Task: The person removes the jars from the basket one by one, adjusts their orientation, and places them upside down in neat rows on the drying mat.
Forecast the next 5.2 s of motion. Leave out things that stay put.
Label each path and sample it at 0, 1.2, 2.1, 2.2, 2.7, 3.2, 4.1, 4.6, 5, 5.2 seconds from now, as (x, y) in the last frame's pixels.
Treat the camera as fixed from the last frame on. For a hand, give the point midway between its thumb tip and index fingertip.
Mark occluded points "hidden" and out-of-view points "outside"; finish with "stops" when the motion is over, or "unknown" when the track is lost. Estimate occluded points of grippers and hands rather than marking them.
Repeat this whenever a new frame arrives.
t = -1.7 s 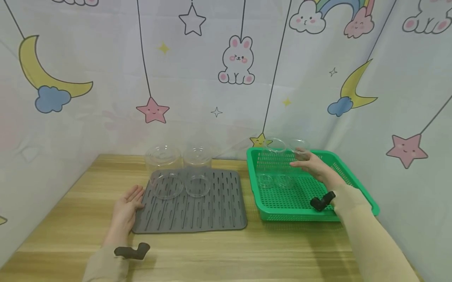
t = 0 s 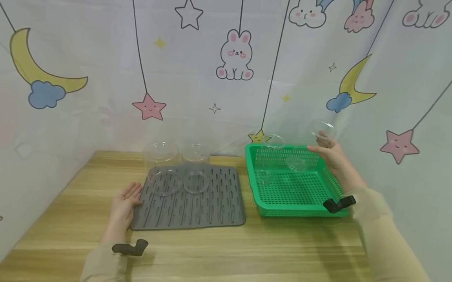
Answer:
tall clear plastic jar: (311, 147) (300, 151) (266, 155) (263, 156) (248, 172) (233, 176) (231, 174) (221, 168) (220, 162) (220, 161)
left hand: (136, 191) (126, 171) (157, 155) (163, 156) (191, 166) (199, 170) (196, 170) (186, 167) (184, 164) (184, 164)
right hand: (308, 138) (294, 140) (260, 149) (253, 152) (227, 167) (212, 174) (204, 177) (239, 157) (257, 150) (252, 151)

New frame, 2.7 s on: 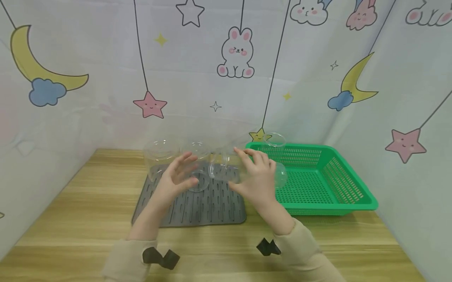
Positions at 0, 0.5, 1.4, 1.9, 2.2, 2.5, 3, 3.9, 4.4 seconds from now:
tall clear plastic jar: (249, 170) (234, 174) (232, 172) (222, 166) (220, 161) (220, 159) (223, 159) (224, 160) (230, 162)
left hand: (192, 165) (199, 168) (197, 168) (186, 165) (184, 162) (185, 162) (188, 163) (188, 163) (177, 162)
right hand: (227, 166) (213, 173) (205, 176) (239, 155) (258, 148) (253, 149) (246, 150) (246, 148) (250, 144)

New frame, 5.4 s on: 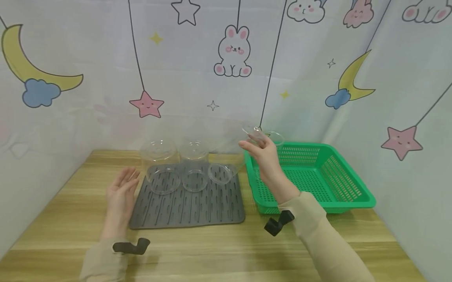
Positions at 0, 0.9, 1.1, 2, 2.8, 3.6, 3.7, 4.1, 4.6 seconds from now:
tall clear plastic jar: (236, 156) (230, 155) (229, 155) (226, 159) stops
left hand: (133, 171) (133, 187) stops
right hand: (243, 136) (229, 139) (228, 141) (224, 144) (222, 145) (245, 129) (252, 127) (275, 127) (285, 138)

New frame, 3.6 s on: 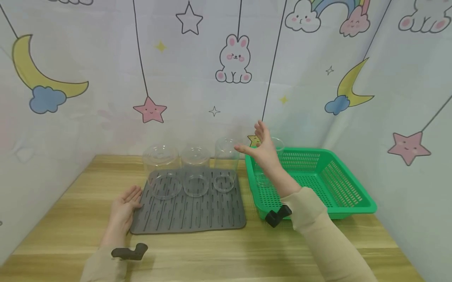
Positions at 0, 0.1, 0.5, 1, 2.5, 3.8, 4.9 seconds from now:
tall clear plastic jar: (268, 163) (268, 163) (268, 163) (268, 163) (268, 162) (276, 146) (245, 161)
left hand: (136, 194) (136, 194) (136, 194) (136, 194) (136, 194) (134, 189) (171, 157)
right hand: (244, 132) (250, 130) (274, 130) (284, 142) (265, 155) (272, 138) (237, 157)

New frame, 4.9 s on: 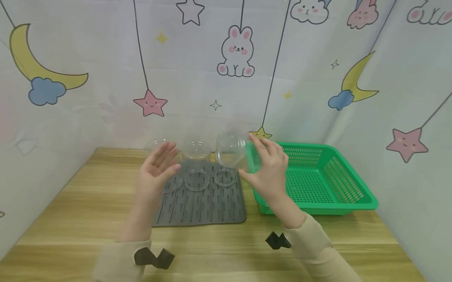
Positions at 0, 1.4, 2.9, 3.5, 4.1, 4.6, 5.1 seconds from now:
tall clear plastic jar: (248, 157) (237, 179) (224, 161) (224, 160) (216, 161) (201, 163) (180, 170)
left hand: (172, 153) (205, 169) (186, 157) (187, 157) (151, 153) (132, 161) (131, 174)
right hand: (239, 153) (216, 177) (247, 156) (247, 155) (240, 151) (218, 148) (187, 154)

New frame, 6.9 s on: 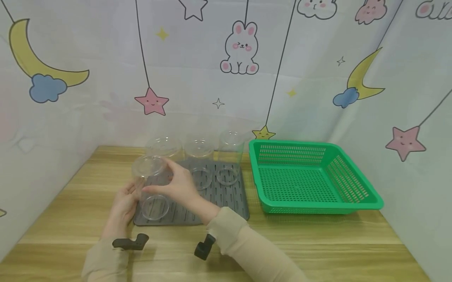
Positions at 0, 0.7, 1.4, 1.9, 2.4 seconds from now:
right hand: (149, 171) (146, 172) (146, 172) (155, 171) (177, 165)

